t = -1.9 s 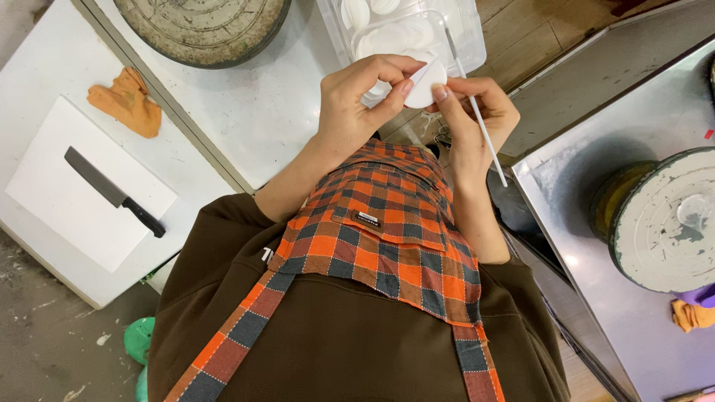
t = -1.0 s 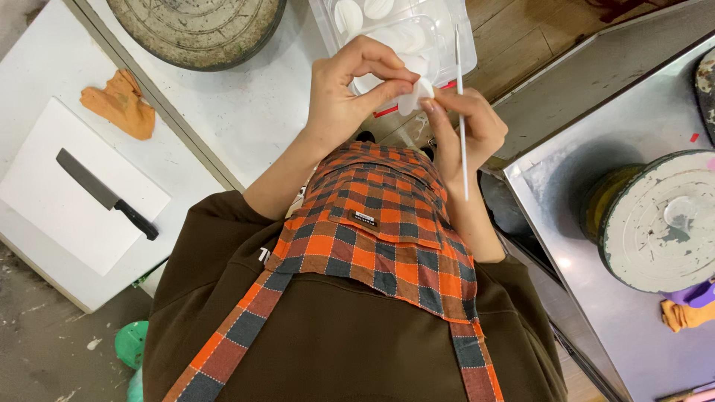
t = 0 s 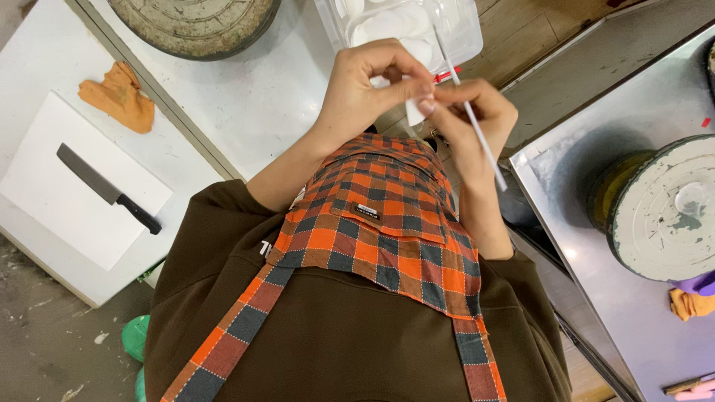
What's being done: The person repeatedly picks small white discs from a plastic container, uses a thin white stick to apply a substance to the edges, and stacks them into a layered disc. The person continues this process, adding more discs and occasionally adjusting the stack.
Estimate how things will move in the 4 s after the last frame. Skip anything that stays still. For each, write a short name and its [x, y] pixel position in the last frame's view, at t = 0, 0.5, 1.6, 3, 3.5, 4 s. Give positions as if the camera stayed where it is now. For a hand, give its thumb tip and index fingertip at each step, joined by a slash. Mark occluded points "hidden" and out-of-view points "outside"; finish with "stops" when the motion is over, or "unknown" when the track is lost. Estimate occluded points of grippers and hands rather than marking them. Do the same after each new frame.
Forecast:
thin white stick (brush): [469, 109] [473, 108] [494, 150] [445, 127] [517, 126] [500, 113]
white layered paper ball: [417, 109] [431, 118] [446, 123] [389, 77] hidden hidden
left hand: [433, 89]/[432, 76] [436, 139]/[443, 99] [433, 173]/[463, 96] [400, 106]/[385, 47] unknown
right hand: [426, 100]/[436, 94] [446, 109]/[455, 106] [445, 145]/[473, 129] [429, 131]/[436, 113] [494, 116]/[503, 115] [482, 103]/[468, 94]

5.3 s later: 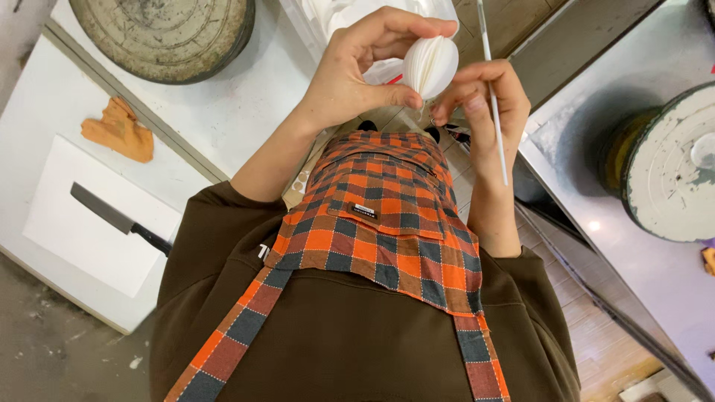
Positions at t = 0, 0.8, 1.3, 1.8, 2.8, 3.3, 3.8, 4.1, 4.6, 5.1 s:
thin white stick (brush): [493, 95] outside outside outside outside outside [710, 302] [700, 299] [706, 290] [706, 286]
white layered paper ball: [430, 67] [577, 149] [692, 193] outside outside outside outside outside outside [712, 209]
left hand: [422, 109]/[430, 37] [555, 175]/[592, 125] [662, 210]/outside [683, 238]/outside [705, 269]/outside [702, 271]/outside [697, 263]/outside [706, 259]/outside [704, 252]/outside [708, 246]/outside

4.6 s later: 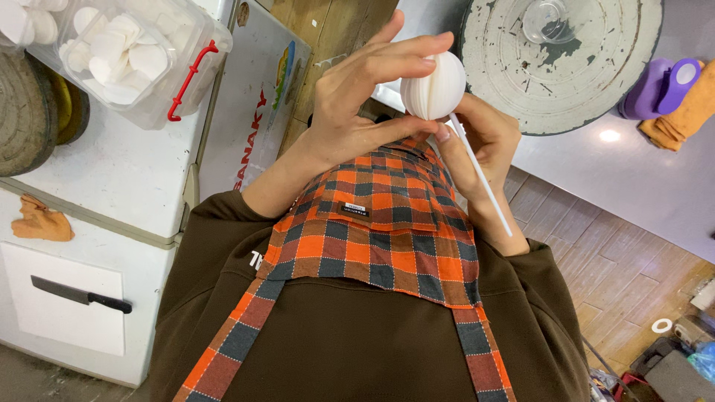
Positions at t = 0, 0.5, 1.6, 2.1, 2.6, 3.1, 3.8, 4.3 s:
thin white stick (brush): [478, 170] [492, 164] [268, 43] outside outside outside [170, 63] [173, 5]
white layered paper ball: [433, 86] [431, 83] [265, 26] outside hidden hidden hidden hidden
single white disc: hidden hidden hidden hidden hidden hidden [127, 45] [154, 9]
left hand: [438, 132]/[424, 66] [437, 124]/[426, 57] [205, 35]/[188, 15] [196, 66]/[169, 42] [137, 89]/[123, 81] [94, 35]/[90, 26] [108, 51]/[93, 39] [137, 84]/[118, 83]
right hand: [438, 123]/[433, 101] [450, 124]/[439, 112] [253, 45]/[253, 13] outside unknown

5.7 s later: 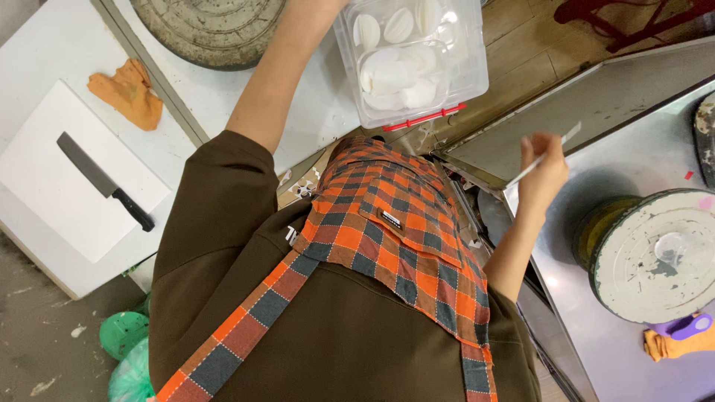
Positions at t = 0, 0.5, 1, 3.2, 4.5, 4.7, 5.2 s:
thin white stick (brush): [538, 160] [545, 209] stops
stack of white discs: hidden hidden outside [475, 116] [485, 155] stops
right hand: [523, 130]/[536, 131] [558, 193]/[556, 184] [525, 168]/[540, 173] [490, 126]/[471, 111] [500, 176]/[483, 125] stops

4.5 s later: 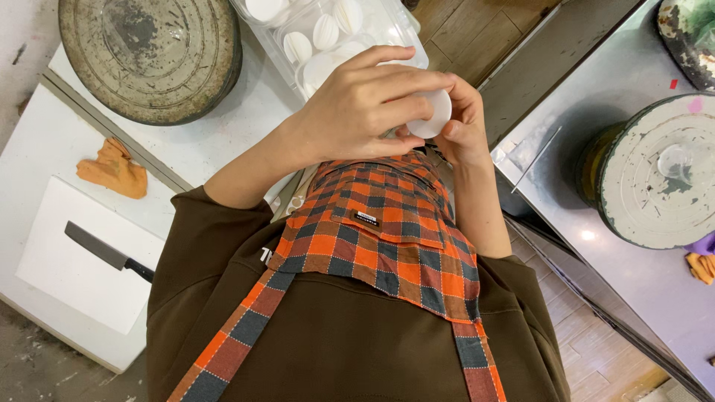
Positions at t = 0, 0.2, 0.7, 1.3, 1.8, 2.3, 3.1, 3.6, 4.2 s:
stack of white discs: [429, 113] [430, 114] [428, 114] [434, 88] [431, 92] [407, 92] [435, 113] [523, 170] [600, 183]
left hand: [411, 136]/[412, 118] [414, 139]/[414, 119] [411, 134]/[421, 115] [419, 91]/[411, 72] [422, 90]/[409, 54] [411, 79]/[405, 69] [429, 101]/[422, 99] [511, 154]/[505, 142] [598, 174]/[585, 164]
right hand: [450, 128]/[424, 86] [450, 127]/[424, 88] [452, 127]/[425, 91] [429, 97]/[432, 88] [427, 95]/[432, 96] [405, 99]/[416, 90] [437, 119]/[447, 115] [516, 165]/[530, 166] [602, 187]/[617, 188]

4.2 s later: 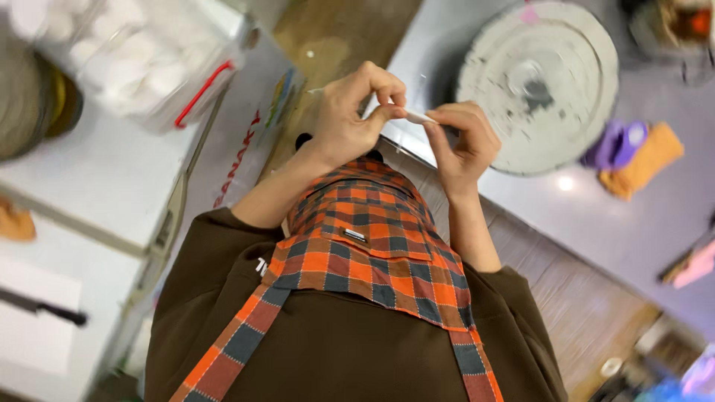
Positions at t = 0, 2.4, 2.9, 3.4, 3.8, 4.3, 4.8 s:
stack of white discs: hidden hidden hidden outside [87, 33] [108, 58] [84, 47]
right hand: [427, 120]/[438, 118] [216, 8]/outside [214, 19]/[208, 6] [172, 5]/outside [99, 34]/[120, 26] [126, 65]/[143, 50] [103, 58]/[110, 27]

